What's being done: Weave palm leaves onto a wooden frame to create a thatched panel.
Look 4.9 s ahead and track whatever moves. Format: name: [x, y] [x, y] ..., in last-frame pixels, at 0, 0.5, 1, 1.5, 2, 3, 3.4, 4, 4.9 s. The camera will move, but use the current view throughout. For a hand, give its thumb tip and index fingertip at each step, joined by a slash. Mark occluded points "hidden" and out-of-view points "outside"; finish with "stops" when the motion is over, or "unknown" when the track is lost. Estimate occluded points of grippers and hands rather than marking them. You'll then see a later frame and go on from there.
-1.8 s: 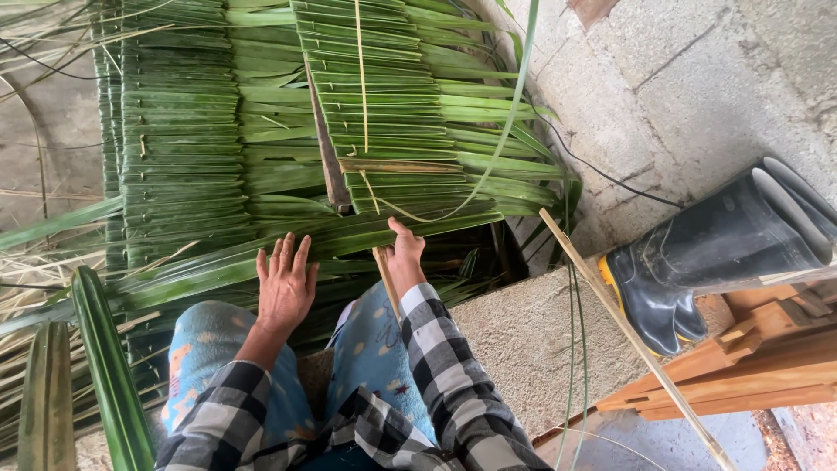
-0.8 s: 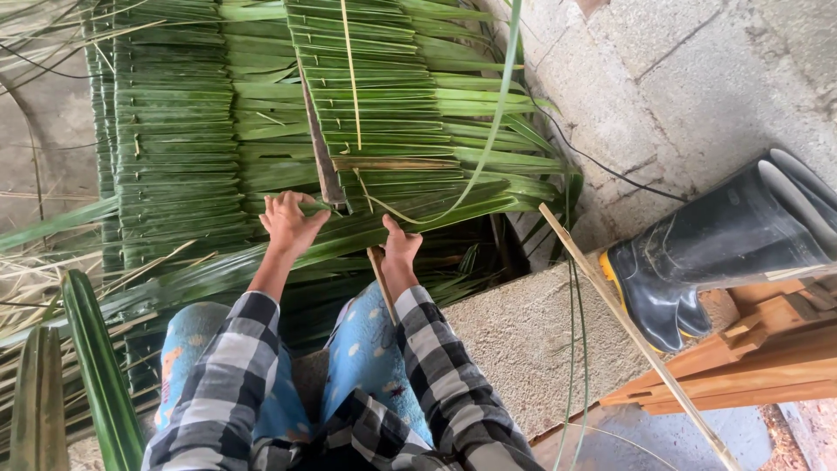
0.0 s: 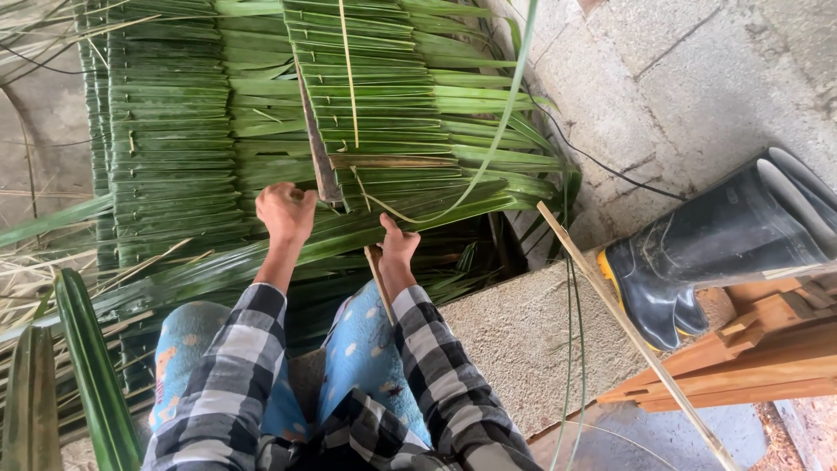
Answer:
long green palm leaf: [298, 250] [282, 254] [294, 255] [293, 253] [367, 234] [429, 227] [421, 229] [409, 228] [420, 225]
palm thatch panel on a wooden stick: [390, 105] [390, 105] [390, 105] [390, 105] [389, 107] [386, 98] [387, 98] [375, 92] [377, 81]
left hand: [310, 196]/[305, 203] [331, 233]/[329, 239] [338, 237]/[332, 242] [343, 229]/[332, 240] [372, 223]/[345, 238] [374, 215]/[373, 227] [376, 215]/[371, 226] [377, 210]/[366, 227] [390, 214]/[387, 217]
right hand: [380, 218]/[391, 227] [380, 215]/[400, 231] [379, 216]/[396, 230] [380, 217]/[397, 232] [377, 219]/[391, 230] [383, 215]/[392, 247] [438, 208]/[423, 222] [422, 199]/[423, 219] [434, 202]/[438, 226]

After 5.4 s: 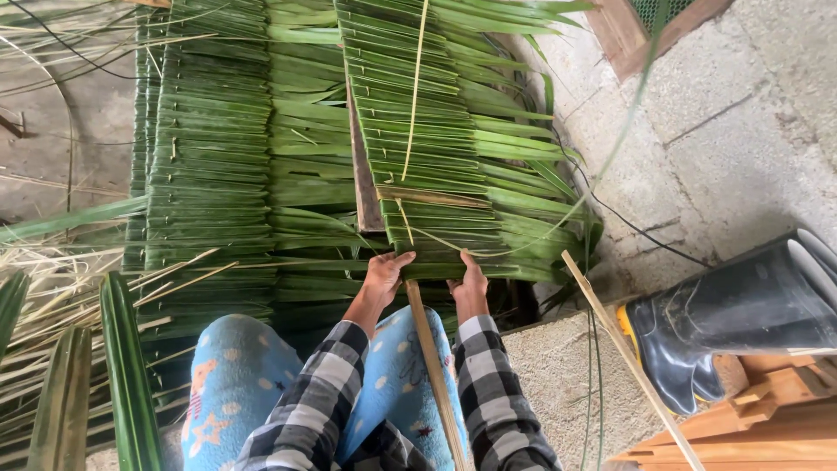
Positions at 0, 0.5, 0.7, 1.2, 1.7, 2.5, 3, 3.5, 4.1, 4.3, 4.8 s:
left hand: [417, 253]/[411, 254] [399, 272]/[416, 279] [397, 277]/[417, 285] [391, 277]/[413, 290] [387, 271]/[415, 285] [386, 270]/[417, 279] [385, 269]/[414, 279] [392, 233]/[384, 243] [391, 242]/[388, 249] stops
right hand: [463, 243]/[463, 260] [459, 252]/[460, 263] [458, 254]/[460, 267] [456, 255]/[461, 271] [454, 247]/[461, 265] [455, 245]/[457, 261] [456, 244]/[458, 260] [457, 243]/[460, 264] [448, 243]/[454, 268] [445, 241]/[451, 266] [445, 233]/[458, 262]

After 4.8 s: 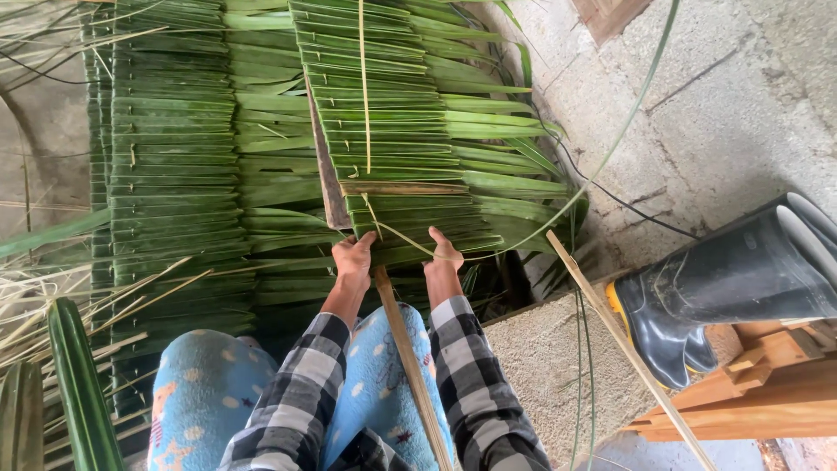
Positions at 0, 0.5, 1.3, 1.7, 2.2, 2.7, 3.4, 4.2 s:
thin flexible binding strip: [654, 68] [654, 68] [654, 68] [654, 68] [541, 17] [474, 45] [377, 70] [483, 55]
palm thatch panel on a wooden stick: [395, 127] [394, 127] [393, 123] [386, 116] [379, 112] [382, 115] [390, 118] [390, 122]
left hand: [374, 237]/[371, 244] [373, 237]/[370, 243] [374, 229]/[368, 236] [344, 174]/[340, 166] [349, 174]/[344, 177] [349, 162]/[345, 167] [362, 226]/[356, 229] [368, 227]/[363, 229]
right hand: [428, 222]/[445, 250] [426, 221]/[433, 234] [386, 233]/[389, 246] [379, 243]/[382, 252] [365, 240]/[379, 258] [368, 238]/[383, 259] [372, 240]/[380, 255] [371, 243]/[385, 239]

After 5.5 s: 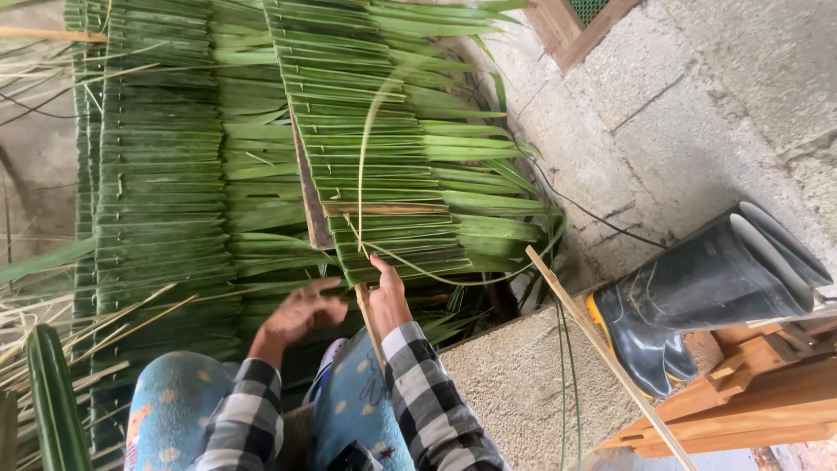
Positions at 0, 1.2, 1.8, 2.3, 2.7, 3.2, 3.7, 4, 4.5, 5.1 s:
thin flexible binding strip: [418, 63] [512, 28] [512, 32] [509, 42] [487, 17] [481, 33] [437, 141] [429, 143] [429, 149] [435, 150]
left hand: [336, 304]/[342, 290] [349, 285]/[352, 282] [353, 288]/[355, 288] [353, 289]/[355, 287] [358, 266]/[354, 267] [358, 248]/[358, 238] outside [297, 158]/[301, 156] [366, 207]/[358, 206] [340, 224]/[344, 221]
right hand: [374, 254]/[374, 262] [369, 247]/[375, 262] [362, 250]/[370, 262] [363, 248]/[373, 261] [362, 254]/[370, 267] [360, 259]/[375, 275] [366, 258]/[372, 275] [364, 257]/[378, 275] [357, 248]/[371, 267] [363, 244]/[366, 261]

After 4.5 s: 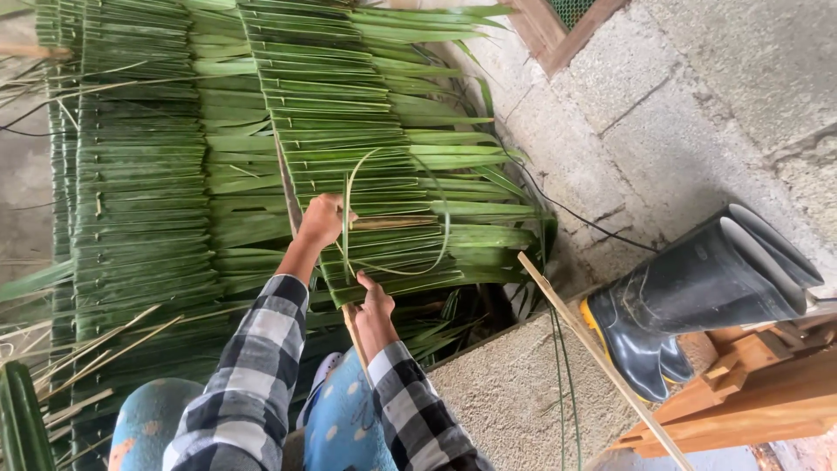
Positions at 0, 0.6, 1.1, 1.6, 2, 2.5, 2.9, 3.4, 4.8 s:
thin flexible binding strip: [418, 160] [423, 161] [419, 154] [392, 172] [392, 174] [385, 175] [387, 191] [384, 177] [374, 174]
left hand: [355, 222]/[348, 221] [330, 241]/[334, 237] [338, 286]/[343, 285] [356, 293]/[355, 285] [358, 294]/[356, 286] [361, 293]/[358, 283] [360, 292]/[356, 283] [357, 291]/[352, 283] [341, 284]/[327, 269]
right hand: [348, 266]/[363, 284] [354, 262]/[358, 278] [371, 274]/[369, 299] [381, 258]/[383, 264] [351, 256]/[361, 262] [353, 244]/[360, 248] [354, 253]/[365, 268] [374, 254]/[385, 278] [350, 266]/[347, 278]

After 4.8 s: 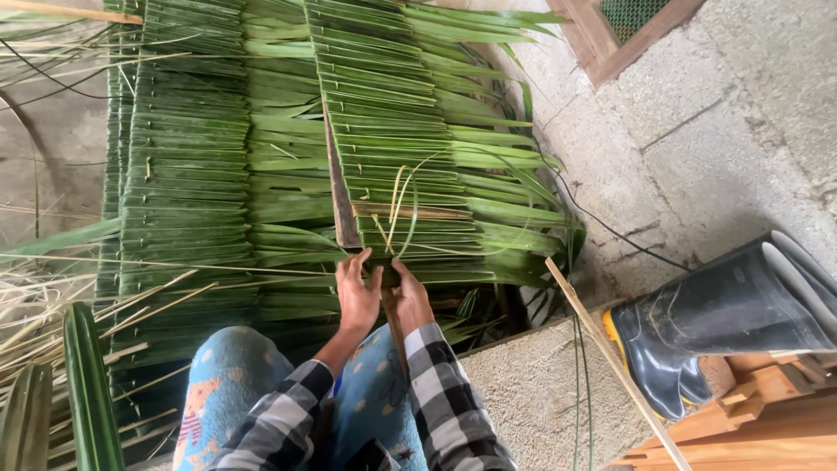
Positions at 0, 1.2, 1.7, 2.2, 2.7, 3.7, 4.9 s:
thin flexible binding strip: [425, 164] [412, 181] [437, 171] [450, 133] [482, 132] [545, 158] [480, 182]
left hand: [381, 268]/[369, 251] [405, 270]/[413, 262] [453, 320]/[466, 313] [424, 295]/[427, 289] [439, 320]/[447, 286] [429, 318]/[437, 302] [430, 335]/[430, 345]
right hand: [390, 251]/[384, 263] [451, 281]/[447, 291] [462, 307]/[457, 314] [474, 314]/[469, 321] [399, 261]/[400, 274] [409, 269]/[390, 248] [390, 268]/[387, 259]

